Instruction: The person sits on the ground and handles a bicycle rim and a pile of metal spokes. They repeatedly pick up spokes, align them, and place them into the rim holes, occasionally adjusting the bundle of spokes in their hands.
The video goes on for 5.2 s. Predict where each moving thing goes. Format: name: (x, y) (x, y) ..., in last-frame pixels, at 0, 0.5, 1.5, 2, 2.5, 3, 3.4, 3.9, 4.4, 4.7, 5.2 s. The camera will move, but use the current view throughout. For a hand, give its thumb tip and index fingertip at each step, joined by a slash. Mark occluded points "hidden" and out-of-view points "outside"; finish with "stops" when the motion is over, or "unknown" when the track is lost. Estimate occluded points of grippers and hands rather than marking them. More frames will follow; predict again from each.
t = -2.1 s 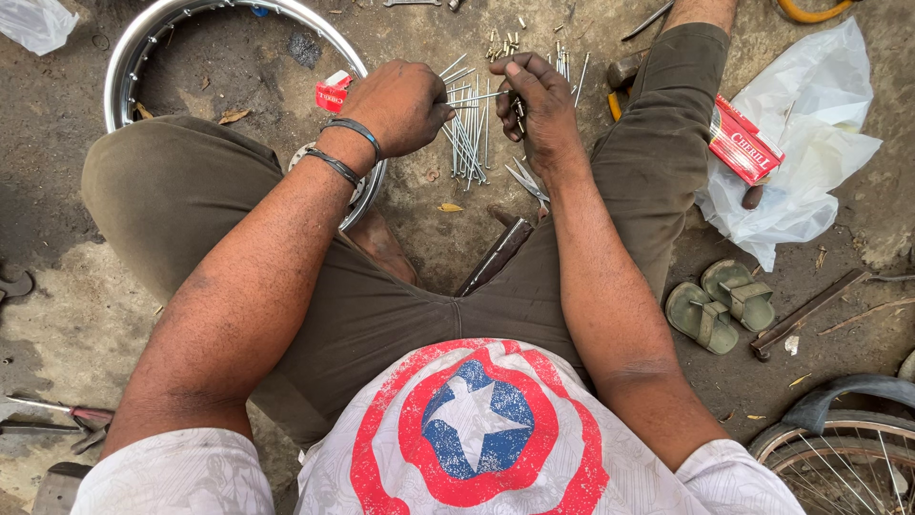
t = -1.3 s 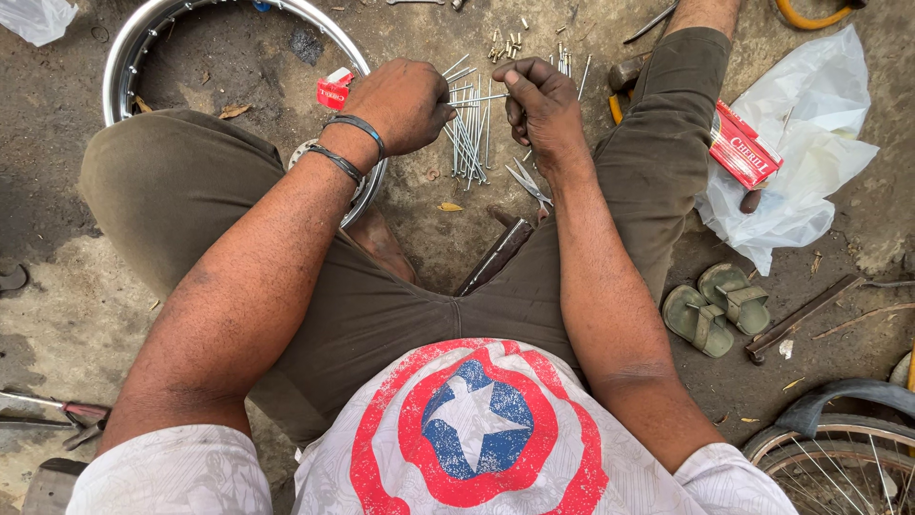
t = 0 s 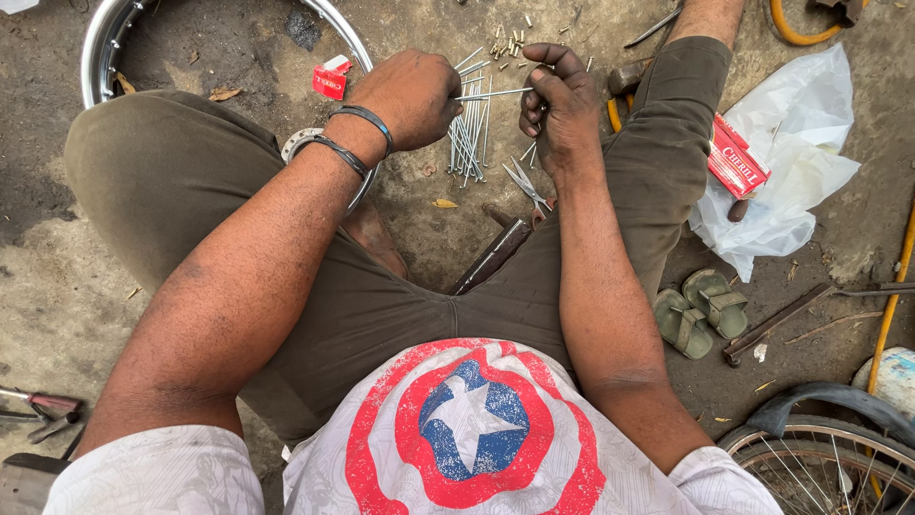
bundle of metal spokes: (582, 78) (582, 78) (544, 51) (542, 57) (534, 73) (508, 126) (426, 96) (541, 124) (546, 141) (551, 132) (521, 110)
single metal spoke: (492, 94) (471, 71) hidden hidden hidden hidden hidden hidden hidden hidden hidden
left hand: (453, 105)/(443, 107) (426, 90)/(469, 29) (428, 104)/(429, 90) (430, 108)/(436, 101) (448, 87)/(450, 77) (519, 101)/(501, 105) (454, 53)/(465, 68) (510, 117)/(511, 122) (512, 116)/(522, 128) (510, 110)/(514, 120) (498, 103)/(493, 97)
right hand: (534, 71)/(528, 53) outside (528, 90)/(563, 88) (532, 88)/(559, 83) unknown

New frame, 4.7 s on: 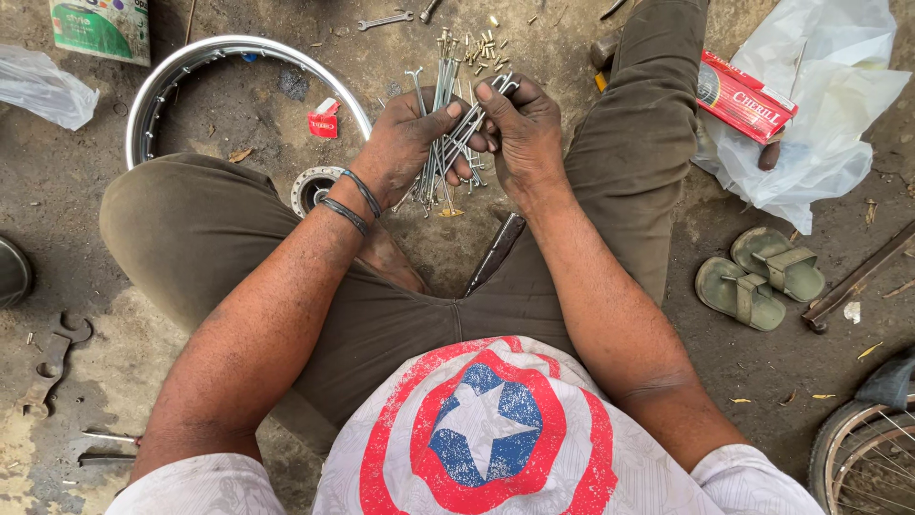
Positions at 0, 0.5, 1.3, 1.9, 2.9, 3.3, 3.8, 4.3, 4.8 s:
bundle of metal spokes: (440, 126) (426, 110) (424, 106) (423, 113) (444, 145) (443, 150) (440, 139) (437, 129) (437, 131)
left hand: (457, 107)/(467, 115) (450, 102)/(447, 98) (430, 80)/(438, 87) (427, 75)/(443, 89) (474, 129)/(469, 136) (473, 126)/(485, 135) (465, 116)/(466, 111) (466, 114)/(459, 102) (466, 119)/(472, 109)
right hand: (479, 90)/(482, 91) (486, 84)/(481, 77) (472, 98)/(474, 87) (472, 151)/(440, 137) (473, 107)/(480, 106) (475, 100)/(480, 103) (499, 84)/(482, 82) (479, 94)/(483, 89) (507, 81)/(502, 76)

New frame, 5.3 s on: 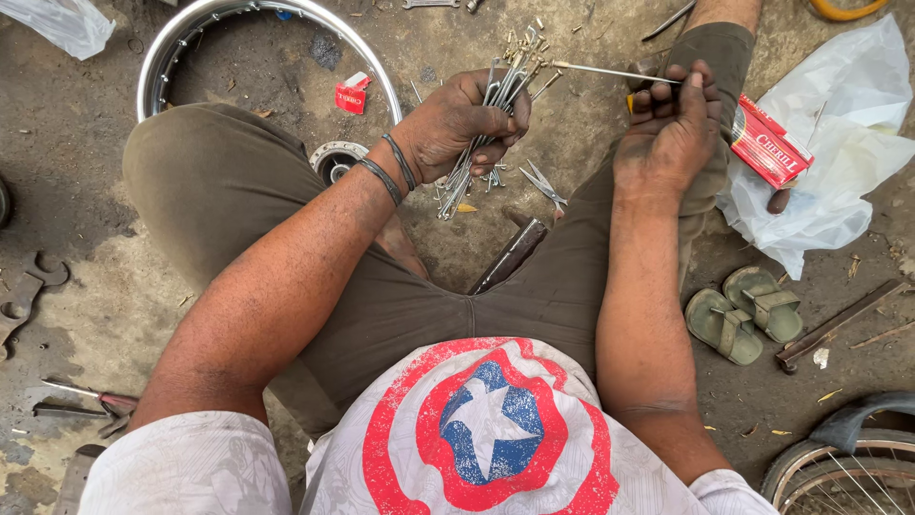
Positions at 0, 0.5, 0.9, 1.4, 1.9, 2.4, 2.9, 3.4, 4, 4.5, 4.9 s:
bundle of metal spokes: (486, 123) (473, 112) (489, 144) (488, 146) (484, 151) (467, 105) (487, 145) (490, 139) (495, 129) (483, 99) (487, 146)
left hand: (512, 122)/(522, 120) (489, 104)/(506, 103) (521, 133)/(526, 142) (523, 133)/(531, 134) (525, 143)/(530, 151) (472, 67)/(498, 65) (519, 121)/(520, 126) (525, 132)/(529, 91) (527, 126)/(535, 109) (507, 87)/(512, 74) (517, 131)/(528, 106)
right hand: (700, 74)/(701, 65) (471, 189)/(475, 171) (539, 96)/(544, 89) (543, 96)/(550, 84) (572, 83)/(561, 86) (501, 163)/(513, 152) (530, 107)/(540, 93) (534, 99)/(536, 94) (591, 70)/(589, 74) (473, 186)/(486, 170) (516, 109)/(527, 103)

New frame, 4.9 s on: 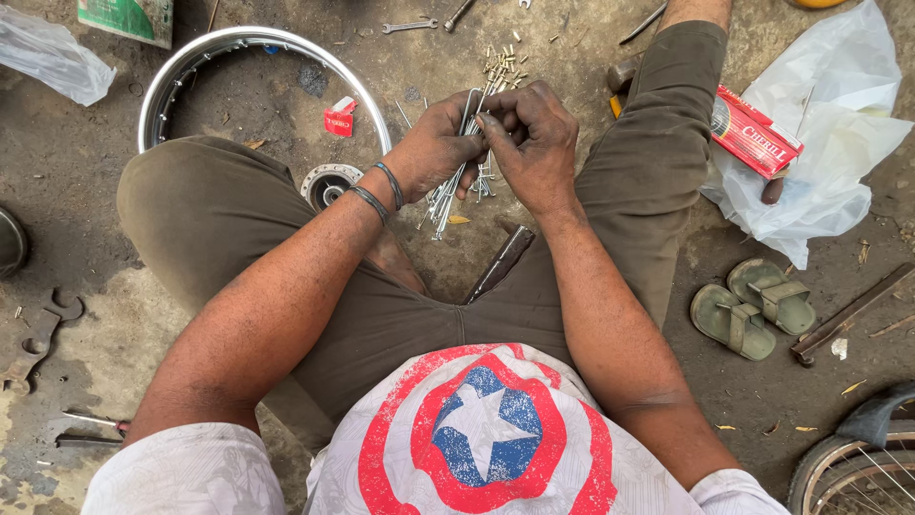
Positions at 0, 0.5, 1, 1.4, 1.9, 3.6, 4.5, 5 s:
bundle of metal spokes: (463, 154) (462, 131) (439, 106) (438, 163) (447, 140) hidden (460, 156) (445, 143)
left hand: (490, 138)/(500, 113) (488, 126)/(504, 75) (442, 108)/(457, 43) (477, 149)/(499, 120) (458, 146)/(470, 53) (566, 147)/(546, 133) (465, 178)/(455, 149) (461, 167)/(445, 158)
right hand: (487, 117)/(496, 110) (626, 68)/(630, 69) (446, 182)/(438, 170) (461, 122)/(467, 116) (517, 133)/(532, 135) (580, 99)/(576, 102) (475, 103)/(461, 93) (460, 102)/(480, 130)

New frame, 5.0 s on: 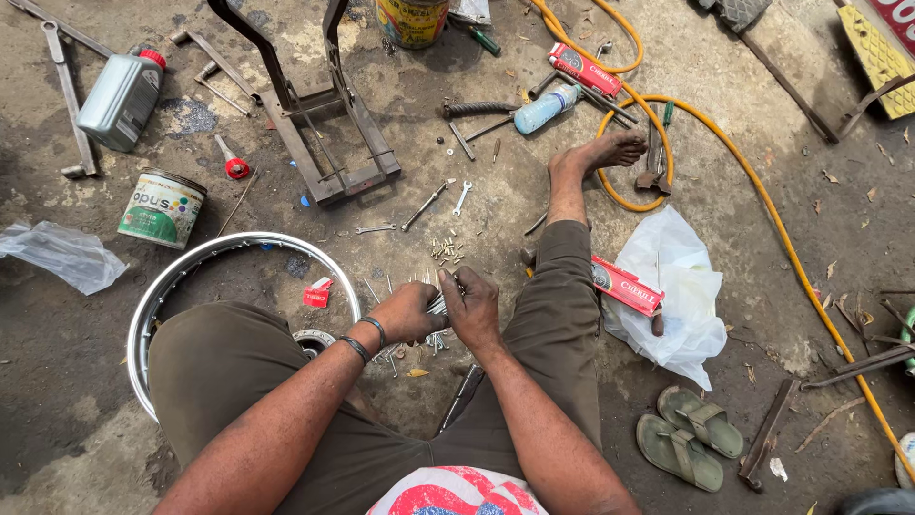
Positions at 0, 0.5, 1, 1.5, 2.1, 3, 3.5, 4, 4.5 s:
bundle of metal spokes: (433, 306) (429, 284) (415, 283) (415, 282) (413, 278) stops
left hand: (445, 323)/(431, 319) (441, 296)/(436, 301) (433, 282)/(429, 290) (431, 294)/(430, 290) (428, 293)/(427, 291) (430, 292)/(427, 293) (429, 294)/(427, 294) (426, 294)/(425, 294) (419, 296)/(421, 294)
right hand: (444, 277)/(458, 295) (452, 279)/(456, 281) (448, 274)/(455, 288) (446, 280)/(445, 264) (444, 282)/(441, 265) (446, 286)/(442, 278) (447, 286)/(441, 278) (447, 286)/(441, 279) (456, 290)/(449, 272)

